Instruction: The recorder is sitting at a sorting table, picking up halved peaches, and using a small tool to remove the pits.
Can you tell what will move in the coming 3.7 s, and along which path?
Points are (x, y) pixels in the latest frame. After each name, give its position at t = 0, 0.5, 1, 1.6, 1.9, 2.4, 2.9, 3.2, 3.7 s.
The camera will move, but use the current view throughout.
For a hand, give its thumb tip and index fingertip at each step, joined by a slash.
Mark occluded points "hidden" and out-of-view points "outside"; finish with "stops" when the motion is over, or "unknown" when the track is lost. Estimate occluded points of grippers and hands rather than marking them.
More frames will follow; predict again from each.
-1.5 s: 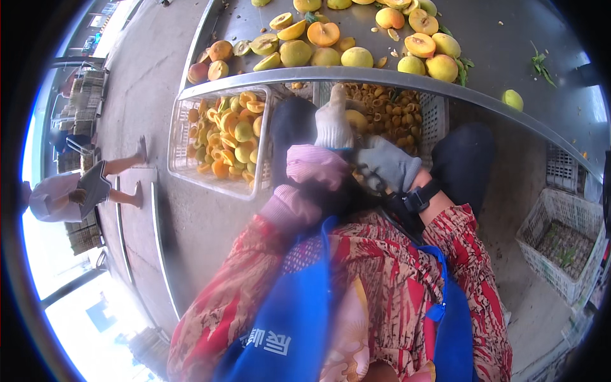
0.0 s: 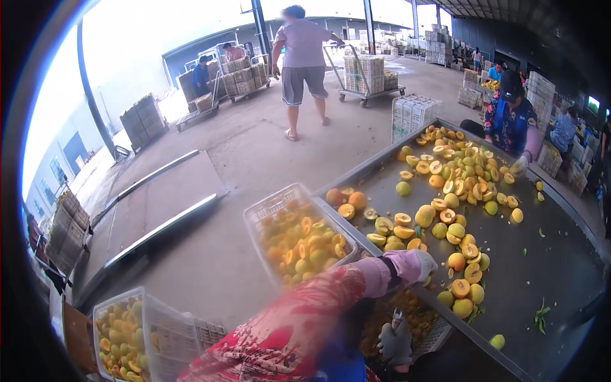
small metal pitting tool: (396, 319) (403, 316) (393, 305) (392, 311) (387, 310) (384, 317) (388, 318) (391, 319) (393, 320)
yellow peach half: hidden (430, 263) (394, 296) (396, 301) (391, 301) (390, 306) (392, 316) (395, 312) hidden
left hand: (427, 278)/(427, 274) (433, 254)/(436, 260) (396, 278)/(405, 283) (399, 285)/(405, 290) (399, 283)/(401, 290) (399, 292)/(397, 296) (402, 304)/(399, 311) (404, 291)/(408, 307) (350, 233)/(341, 219)
right hand: (387, 327)/(390, 323) (399, 317)/(397, 316) (384, 312)/(387, 309) (383, 314)/(384, 308) (378, 316)/(373, 314) (374, 325)/(370, 324) (378, 331)/(380, 336) (386, 326)/(387, 336) (387, 329)/(390, 326)

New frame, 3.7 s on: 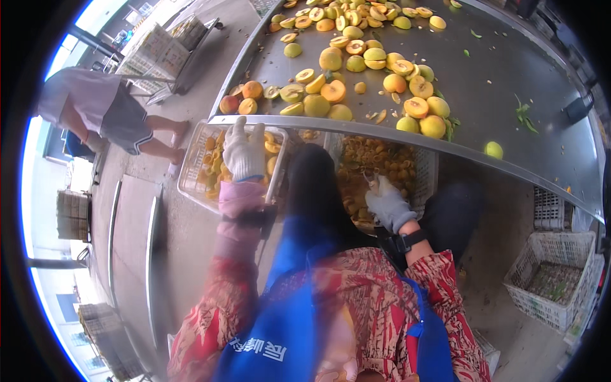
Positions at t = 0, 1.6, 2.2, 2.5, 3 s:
small metal pitting tool: (369, 179) (356, 176) (362, 180) (361, 185) hidden
orange-yellow peach half: (416, 107) (349, 167) (357, 168) (358, 170) (364, 172)
left hand: (259, 125)/(244, 119) (325, 134)/(356, 148) (342, 143)/(355, 149) (353, 142)/(361, 154) (364, 152)/(364, 159)
right hand: (370, 192)/(372, 186) (351, 188)/(361, 183) (353, 188)/(354, 184) (353, 194)/(352, 192) (362, 211)/(357, 213)

